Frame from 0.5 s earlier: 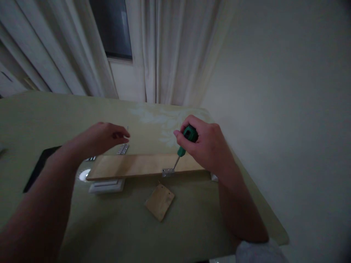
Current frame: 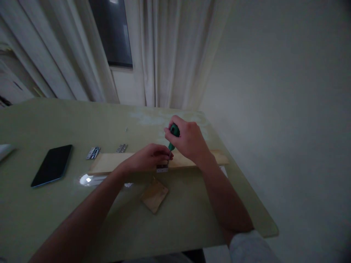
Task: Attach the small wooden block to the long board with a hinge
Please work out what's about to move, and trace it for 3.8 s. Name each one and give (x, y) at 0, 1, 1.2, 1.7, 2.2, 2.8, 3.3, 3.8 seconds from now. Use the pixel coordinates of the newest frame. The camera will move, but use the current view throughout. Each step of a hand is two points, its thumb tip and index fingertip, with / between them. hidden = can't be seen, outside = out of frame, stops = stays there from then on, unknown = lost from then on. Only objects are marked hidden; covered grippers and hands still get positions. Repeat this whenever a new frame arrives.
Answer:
left hand: (171, 158)/(173, 160) (171, 161)/(171, 164) (170, 162)/(168, 163) (174, 158)/(174, 160) (173, 156)/(169, 156) (174, 155)/(172, 153) (173, 157)/(174, 154) (173, 159)/(176, 155)
right hand: (167, 129)/(169, 131) (164, 131)/(172, 127) (162, 138)/(154, 134) (160, 134)/(165, 127) (160, 132)/(167, 123) stops

